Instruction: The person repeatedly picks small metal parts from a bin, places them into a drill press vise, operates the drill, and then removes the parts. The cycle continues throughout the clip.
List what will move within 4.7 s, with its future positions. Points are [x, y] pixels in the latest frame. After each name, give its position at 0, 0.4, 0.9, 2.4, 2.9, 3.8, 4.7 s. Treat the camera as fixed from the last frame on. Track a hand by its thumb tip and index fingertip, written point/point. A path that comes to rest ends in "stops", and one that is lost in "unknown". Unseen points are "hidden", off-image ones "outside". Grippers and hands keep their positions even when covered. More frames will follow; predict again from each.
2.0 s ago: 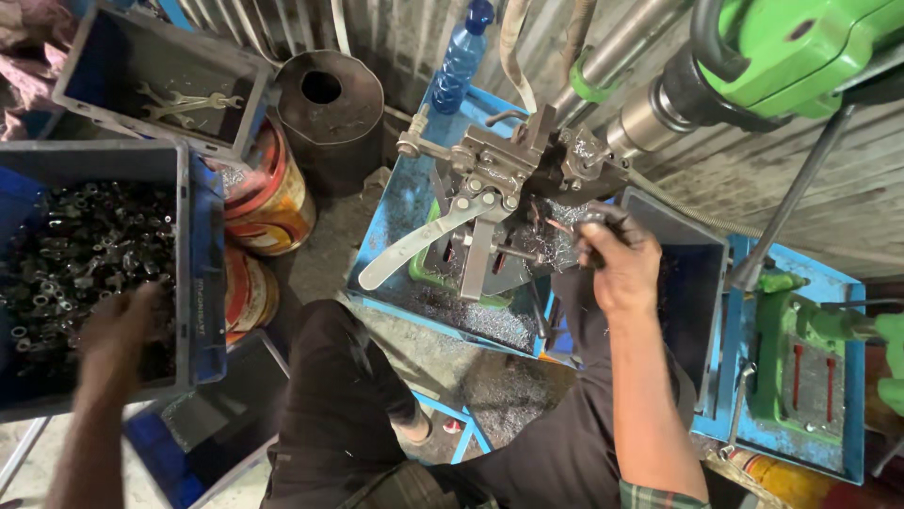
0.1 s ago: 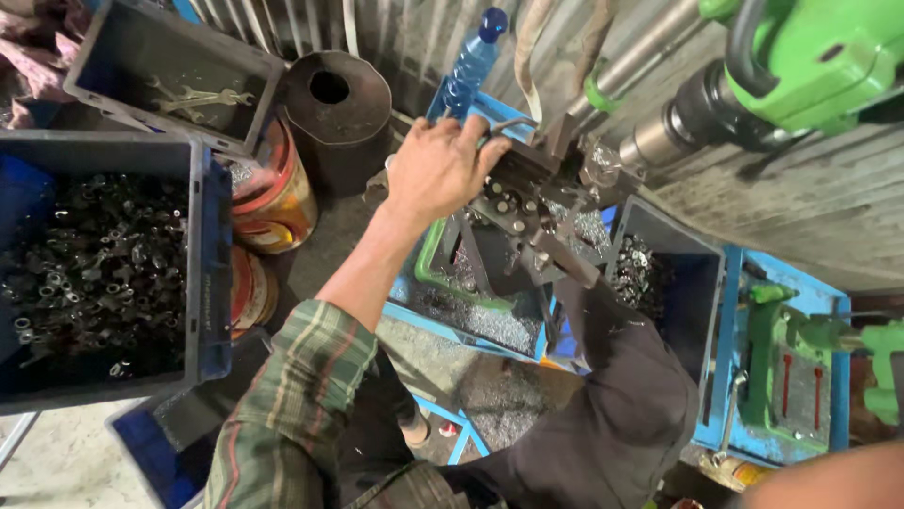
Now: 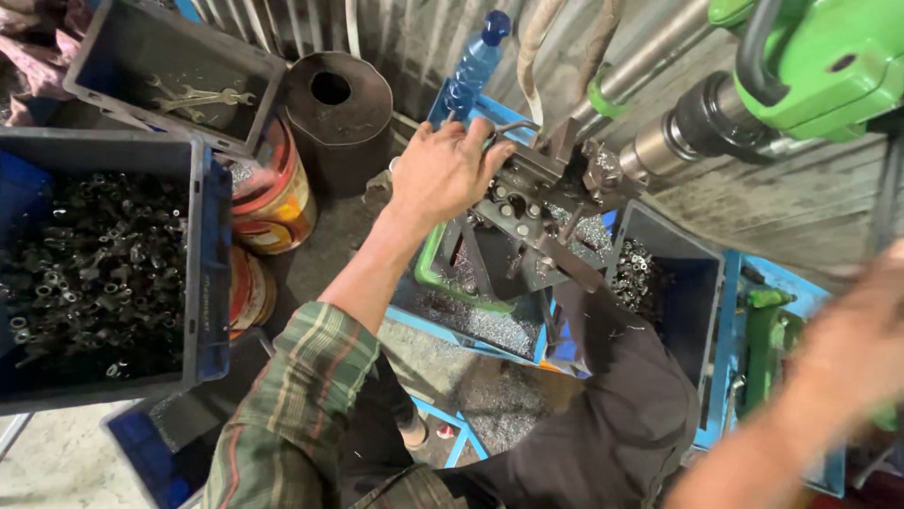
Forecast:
silver toggle clamp lever: [427, 187] [426, 185] [432, 181] [429, 178] [428, 174] [434, 245] [434, 245]
drill press feed handle: [887, 198] [788, 178] [794, 170] [782, 162] [786, 158] [794, 212] [794, 212]
left hand: [507, 147]/[481, 131] [506, 147]/[479, 138] [508, 144]/[483, 134] [504, 141]/[479, 136] [503, 141]/[478, 135] [489, 236]/[532, 230] [187, 293]/[148, 310]
right hand: [891, 280]/[847, 291] [801, 172]/[769, 181] [816, 155]/[779, 153] [824, 125]/[789, 107] [852, 83]/[818, 65] [560, 256]/[566, 224] [589, 221]/[583, 221]

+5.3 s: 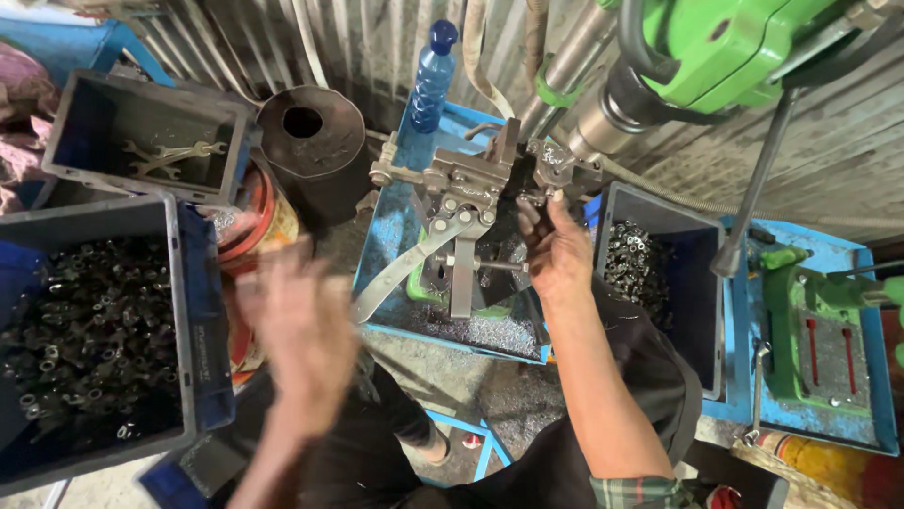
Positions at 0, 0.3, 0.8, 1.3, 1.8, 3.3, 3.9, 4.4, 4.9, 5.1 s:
silver toggle clamp lever: [401, 269] [396, 263] [395, 202] [393, 203] [394, 206] [379, 203] [360, 222] [393, 268] stops
drill press feed handle: [759, 177] [759, 177] [759, 177] [764, 147] [768, 127] [742, 123] [778, 174] stops
small dark metal part: [538, 206] [540, 202] hidden hidden hidden hidden hidden hidden [515, 233] [524, 212]
left hand: [339, 291]/[321, 271] [452, 212]/[420, 179] [458, 159]/[434, 138] [460, 154]/[433, 144] [460, 153]/[432, 147] [464, 151]/[435, 146] [434, 151]/[373, 117] [433, 257]/[473, 265] [447, 257]/[481, 258] [471, 252]/[501, 234]
right hand: [560, 199]/[556, 195] [565, 196]/[564, 189] [745, 257]/[730, 251] unknown

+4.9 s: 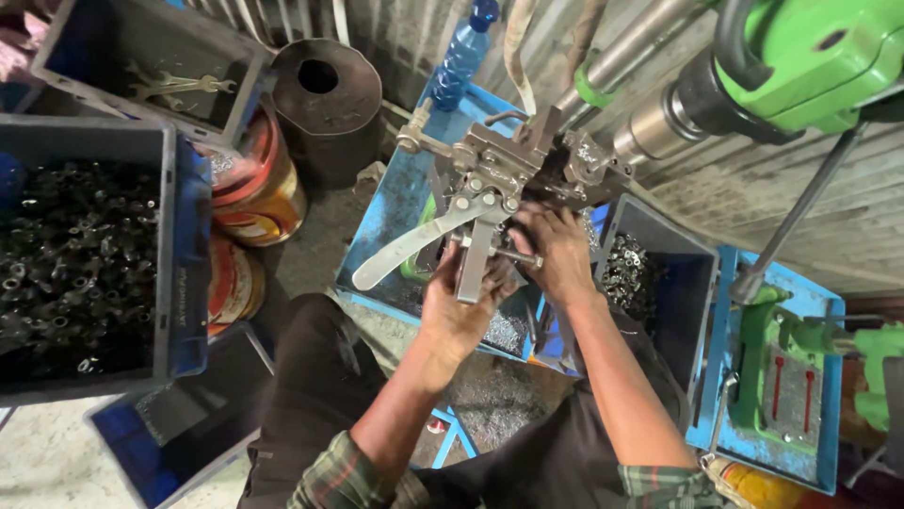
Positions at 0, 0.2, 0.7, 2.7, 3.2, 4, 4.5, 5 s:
silver toggle clamp lever: [412, 243] [412, 243] [412, 243] [408, 176] [402, 172] stops
drill press feed handle: [798, 212] [798, 212] [798, 212] [798, 212] [886, 201] [802, 154] [794, 153] [789, 151]
small dark metal part: [523, 226] [535, 206] [546, 234] hidden hidden hidden hidden hidden
left hand: [452, 238]/[487, 245] [478, 237]/[511, 225] [521, 222]/[545, 221] [491, 143]/[461, 127] [491, 137]/[461, 127] [494, 135]/[462, 116] stops
right hand: [519, 238]/[521, 214] [538, 225]/[531, 200] [580, 235]/[580, 213] unknown

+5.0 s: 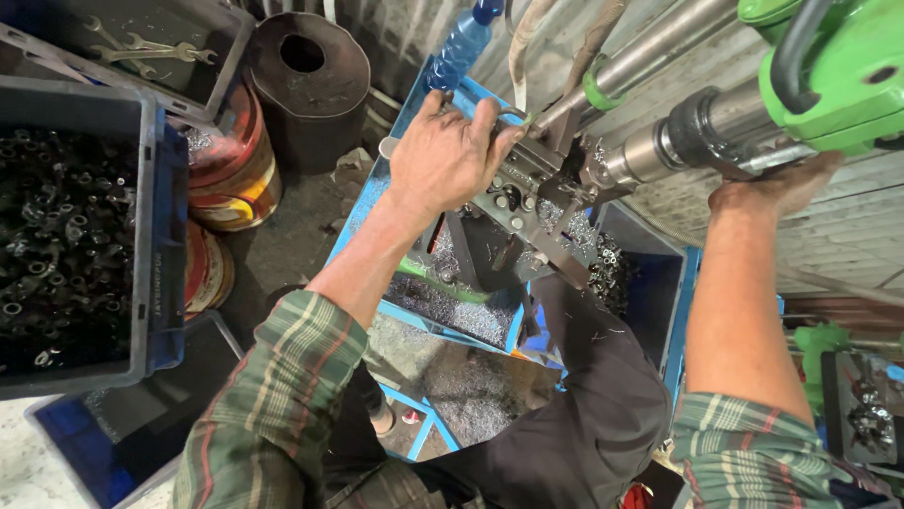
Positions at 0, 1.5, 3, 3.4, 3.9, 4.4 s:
silver toggle clamp lever: [431, 168] [429, 239] [429, 239] [425, 245] [404, 236] [409, 230]
drill press feed handle: [777, 168] [793, 228] stops
small dark metal part: hidden hidden hidden [532, 221] [553, 242] [595, 244]
left hand: [516, 133]/[488, 115] [406, 230]/[462, 239] [257, 225]/[244, 218] [492, 196]/[463, 143] [467, 179]/[433, 127] [474, 181]/[447, 133]
right hand: [846, 145]/[815, 105] [703, 242]/[673, 254] [507, 176]/[474, 165] [533, 266]/[533, 218] [549, 278]/[550, 242] [577, 237]/[606, 220]

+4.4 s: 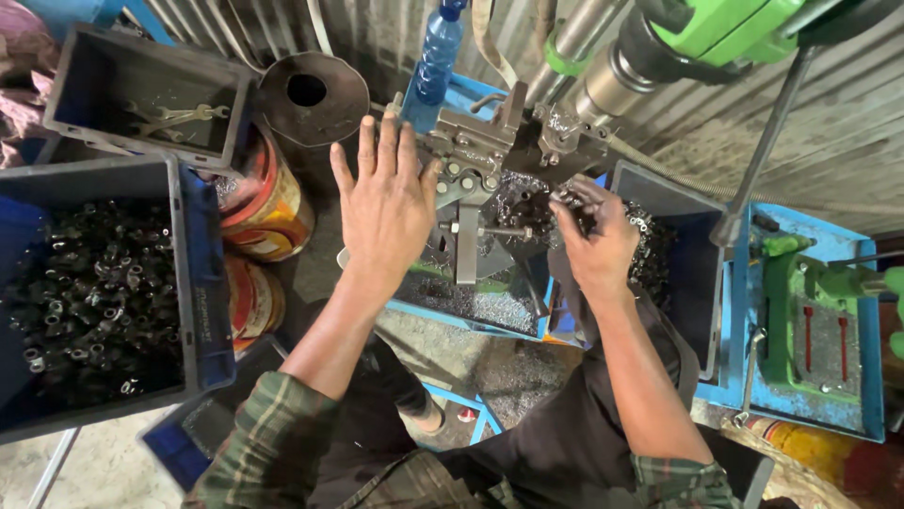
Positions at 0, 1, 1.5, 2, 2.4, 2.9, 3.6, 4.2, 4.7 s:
silver toggle clamp lever: [393, 226] [394, 221] [396, 169] [395, 164] [395, 165] [399, 164] [398, 162] [397, 160] [391, 182]
drill press feed handle: [764, 147] [764, 147] [764, 147] [853, 127] [772, 105] [781, 97] [761, 95] [757, 85] [788, 93]
small dark metal part: [576, 206] [535, 160] hidden hidden hidden hidden hidden hidden hidden
left hand: [437, 168]/[404, 129] [436, 165]/[410, 130] [461, 126]/[428, 110] [464, 122]/[434, 111] [462, 118]/[434, 108] [467, 117]/[436, 104] [466, 114]/[434, 105] [467, 117]/[439, 109] [443, 132]/[385, 78]
right hand: [556, 204]/[582, 181] [533, 178]/[531, 158] unknown

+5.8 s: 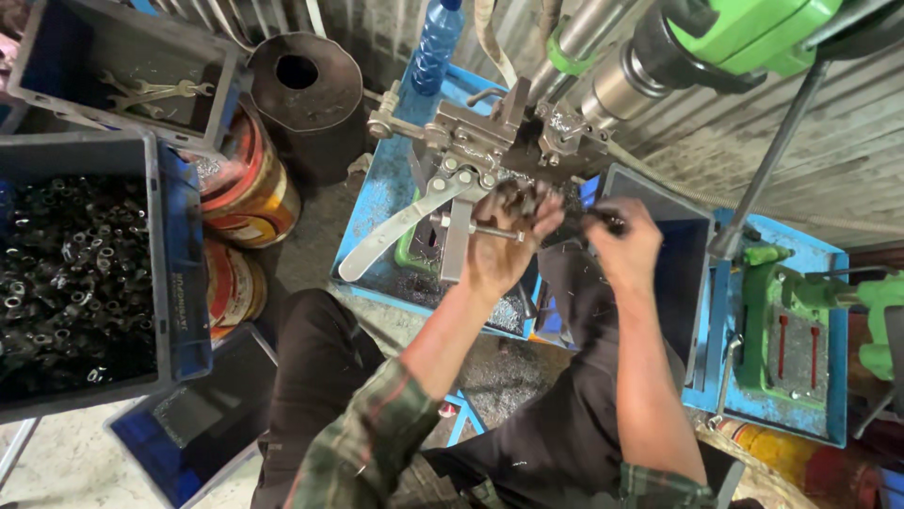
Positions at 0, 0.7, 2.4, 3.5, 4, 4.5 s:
silver toggle clamp lever: [395, 228] [395, 228] [426, 133] [406, 143] [397, 148] [388, 154]
small dark metal part: [605, 219] [557, 187] hidden hidden hidden hidden
left hand: [493, 186]/[526, 180] [105, 310]/[50, 312] [481, 111]/[440, 126] [467, 112]/[432, 124] unknown
right hand: [592, 219]/[598, 205] [545, 194]/[559, 170] [472, 355]/[488, 342] unknown

